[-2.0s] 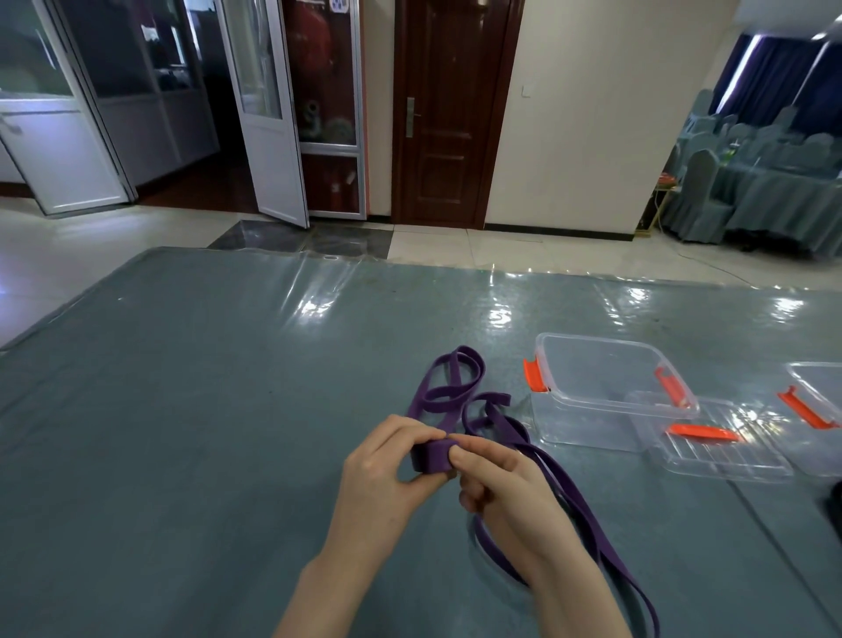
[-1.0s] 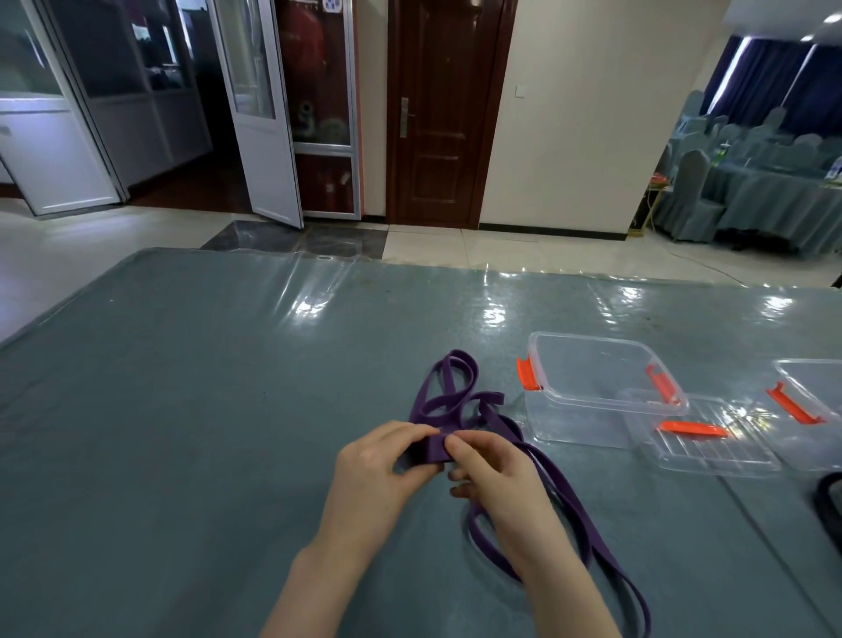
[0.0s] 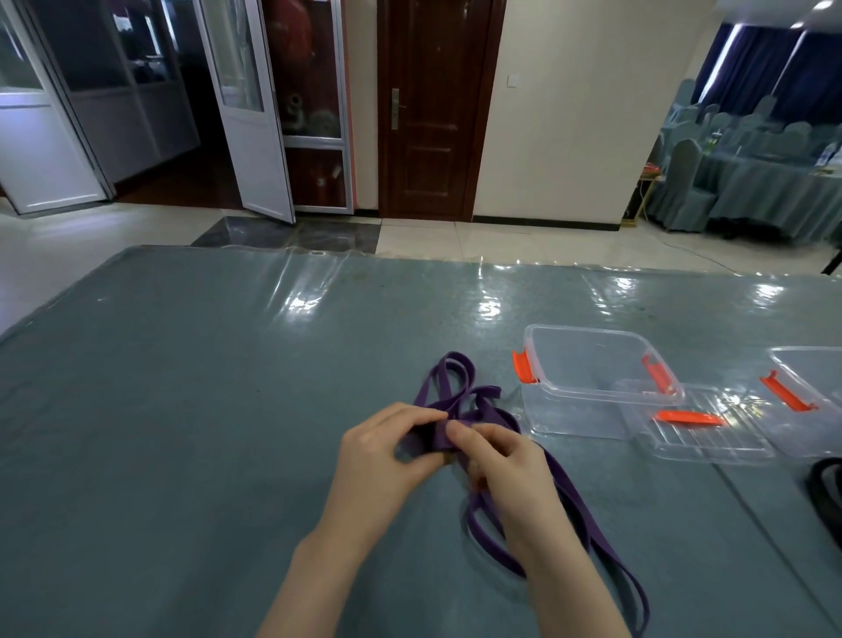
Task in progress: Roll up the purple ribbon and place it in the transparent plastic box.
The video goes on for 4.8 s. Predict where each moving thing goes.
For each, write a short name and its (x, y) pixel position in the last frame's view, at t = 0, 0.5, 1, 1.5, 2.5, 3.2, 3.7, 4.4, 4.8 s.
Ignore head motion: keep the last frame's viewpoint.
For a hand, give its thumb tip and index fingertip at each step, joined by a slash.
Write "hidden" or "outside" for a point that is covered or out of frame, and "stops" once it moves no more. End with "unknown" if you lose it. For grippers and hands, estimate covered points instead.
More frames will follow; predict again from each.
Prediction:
purple ribbon: (434, 434) (436, 433) (432, 442) (432, 428) (437, 341) (417, 322) (416, 354) (421, 403) (427, 396)
left hand: (455, 452)/(448, 420) (439, 449)/(437, 424) (432, 465)/(431, 430) (427, 456)/(423, 418) (432, 361)/(433, 312) (404, 332)/(411, 301) (399, 368)/(402, 336) (410, 415)/(416, 382) (403, 414)/(398, 378)
right hand: (444, 430)/(448, 437) (434, 436)/(445, 426) (424, 457)/(439, 423) (443, 451)/(442, 420) (455, 353)/(457, 326) (430, 342)/(436, 292) (435, 369)/(440, 343) (433, 421)/(433, 382) (441, 407)/(442, 384)

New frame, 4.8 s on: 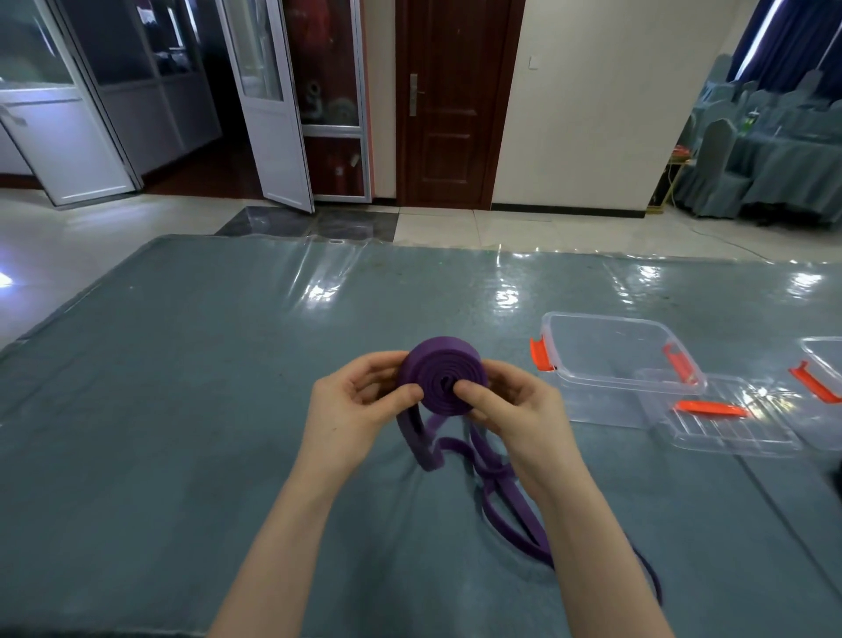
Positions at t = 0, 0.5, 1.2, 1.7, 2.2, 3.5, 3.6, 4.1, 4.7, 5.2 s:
purple ribbon: (443, 376) (442, 399) (445, 406) (438, 410) (437, 400) (445, 409) (440, 402) (438, 408) (435, 435) (437, 436)
left hand: (420, 394)/(416, 359) (434, 408)/(435, 378) (436, 420)/(437, 384) (436, 423)/(440, 389) (430, 416)/(431, 382) (434, 416)/(442, 379) (428, 407)/(431, 369) (418, 412)/(421, 380) (423, 442)/(427, 405) (425, 441)/(429, 410)
right hand: (457, 387)/(459, 366) (446, 405)/(449, 375) (446, 414)/(452, 388) (446, 416)/(443, 387) (452, 412)/(453, 370) (450, 413)/(451, 382) (451, 405)/(455, 377) (466, 399)/(463, 381) (453, 423)/(449, 405) (445, 436)/(443, 411)

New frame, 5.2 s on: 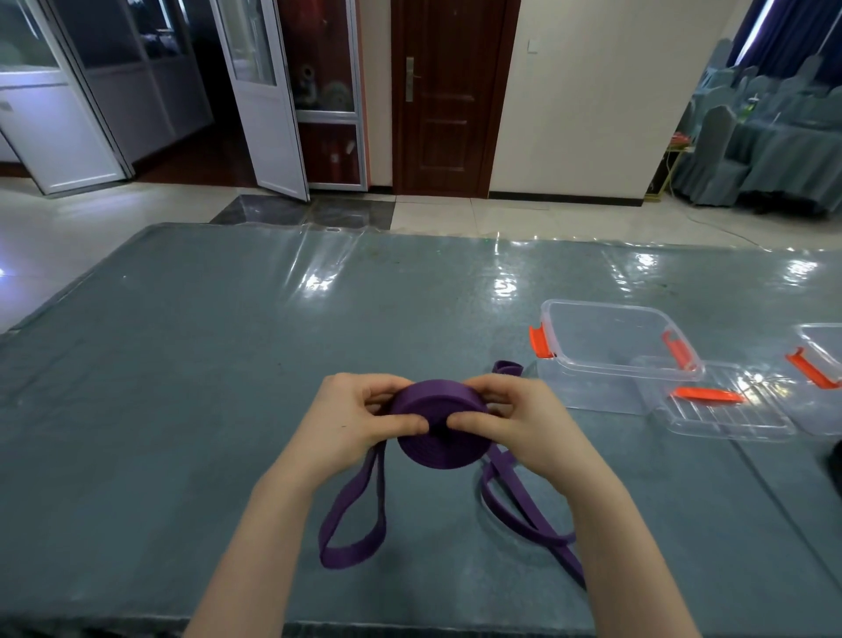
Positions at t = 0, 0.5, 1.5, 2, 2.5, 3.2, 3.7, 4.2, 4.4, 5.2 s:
purple ribbon: (439, 422) (445, 419) (445, 408) (458, 397) (458, 426) (463, 410) (458, 429) (444, 433) (472, 444) (648, 379)
left hand: (427, 427)/(431, 397) (425, 416)/(432, 387) (433, 393)/(437, 379) (415, 382)/(431, 377) (426, 399)/(439, 390) (429, 405)/(428, 366) (402, 395)/(419, 379) (425, 428)/(420, 385) (453, 432)/(454, 390) (627, 370)/(617, 355)
right hand: (448, 422)/(446, 398) (459, 420)/(454, 389) (463, 409)/(465, 388) (483, 383)/(476, 377) (464, 404)/(459, 385) (480, 397)/(478, 382) (480, 399)/(479, 382) (475, 411)/(472, 390) (507, 427)/(503, 409) (678, 391)/(684, 363)

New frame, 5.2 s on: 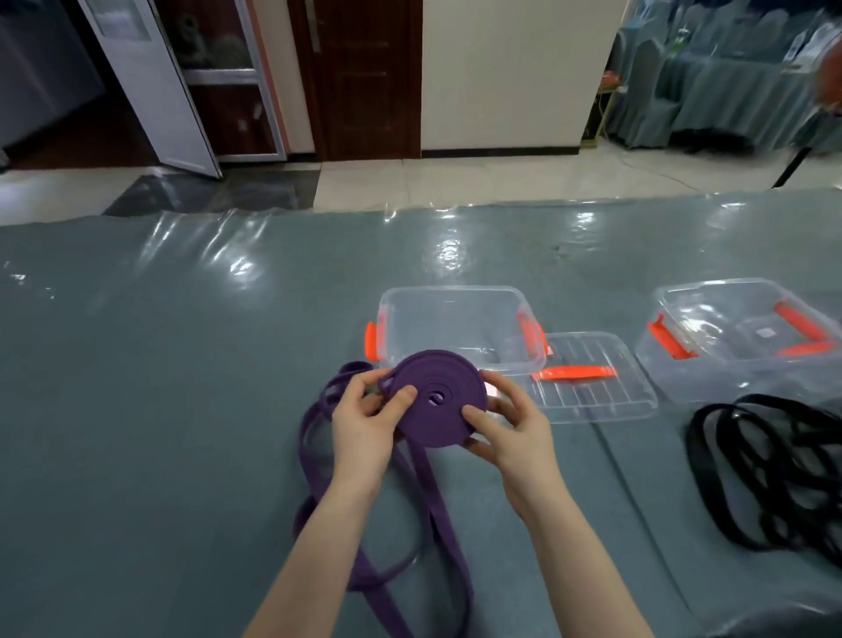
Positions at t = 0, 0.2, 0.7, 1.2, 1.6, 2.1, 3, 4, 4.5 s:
purple ribbon: (435, 397) (453, 355) (444, 330) (433, 365) (430, 362) (425, 358) (420, 363) stops
purple ribbon: (395, 493) (395, 493) (395, 493) (395, 493) (395, 493) (395, 493) (395, 493) (341, 448) (319, 366)
left hand: (410, 389)/(397, 373) (428, 348)/(421, 335) (424, 331)/(408, 311) (415, 380)/(412, 384) (428, 387)/(420, 394) (430, 379)/(413, 384) (375, 508)/(366, 493) (275, 487)/(271, 466) (160, 281)/(157, 260)
right hand: (463, 412)/(473, 375) (476, 366)/(485, 340) (458, 345)/(464, 322) (452, 363)/(440, 350) (449, 359)/(446, 352) (452, 367)/(436, 352) (435, 450)/(424, 440) (320, 514)/(311, 445) (267, 285)/(270, 275)

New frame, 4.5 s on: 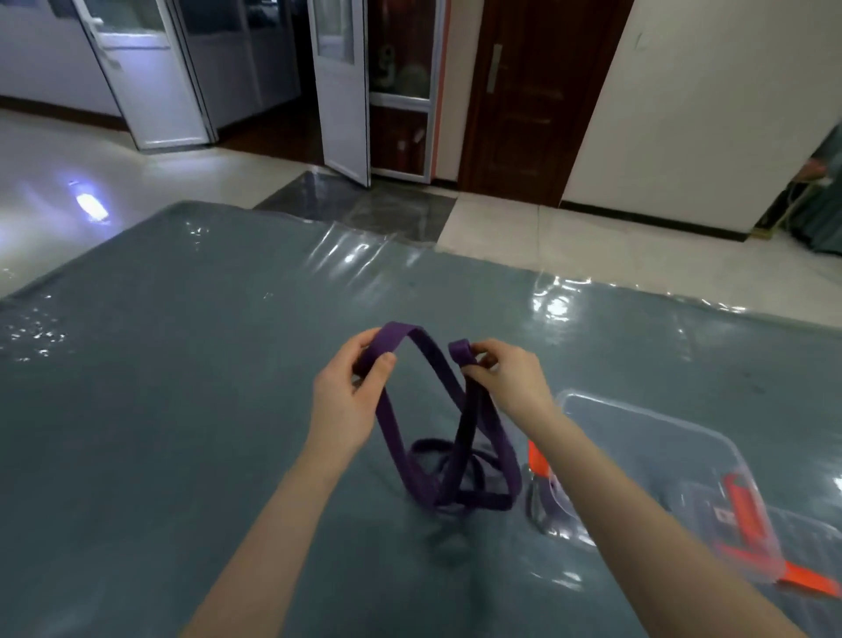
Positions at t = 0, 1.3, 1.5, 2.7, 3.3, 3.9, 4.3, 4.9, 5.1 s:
purple ribbon: (458, 441) (411, 353) (411, 367) (406, 389) (403, 382) (403, 382) (404, 383) (402, 387) (406, 440)
left hand: (389, 353)/(392, 331) (390, 462)/(395, 438) (389, 471)/(395, 448) (409, 494)/(406, 469) (401, 458)/(403, 424) (406, 455)/(402, 430) (419, 469)/(413, 431) (406, 471)/(408, 439) (419, 473)/(409, 431)
right hand: (464, 366)/(467, 354) (423, 456)/(400, 411) (411, 497)/(394, 442) (416, 478)/(419, 466) (411, 447)/(425, 438) (396, 449)/(406, 451) (407, 449)/(392, 454) (393, 457)/(415, 452) (415, 454)/(418, 447)

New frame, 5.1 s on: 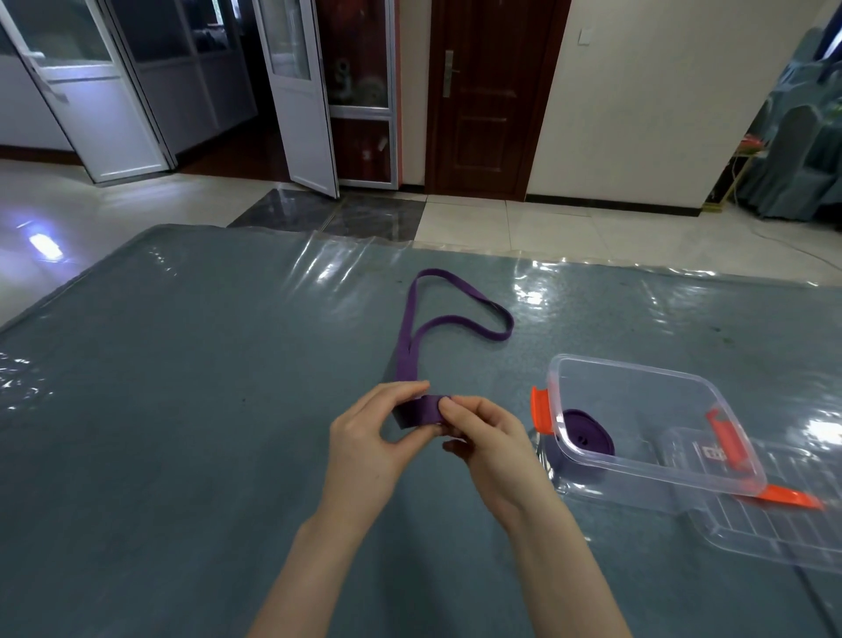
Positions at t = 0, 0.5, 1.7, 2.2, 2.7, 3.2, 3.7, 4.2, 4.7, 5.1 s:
left hand: (441, 423)/(428, 387) (440, 431)/(440, 404) (431, 443)/(429, 410) (436, 432)/(430, 402) (436, 425)/(430, 393) (439, 424)/(428, 393) (440, 434)/(434, 401) (445, 429)/(440, 395) (427, 440)/(429, 402) (423, 424)/(426, 395)
right hand: (436, 406)/(436, 404) (420, 420)/(443, 413) (413, 431)/(439, 412) (425, 415)/(447, 408) (438, 407)/(442, 402) (452, 400)/(432, 405) (432, 407)/(446, 405) (427, 412)/(440, 399) (438, 435)/(436, 401) (445, 433)/(452, 400)

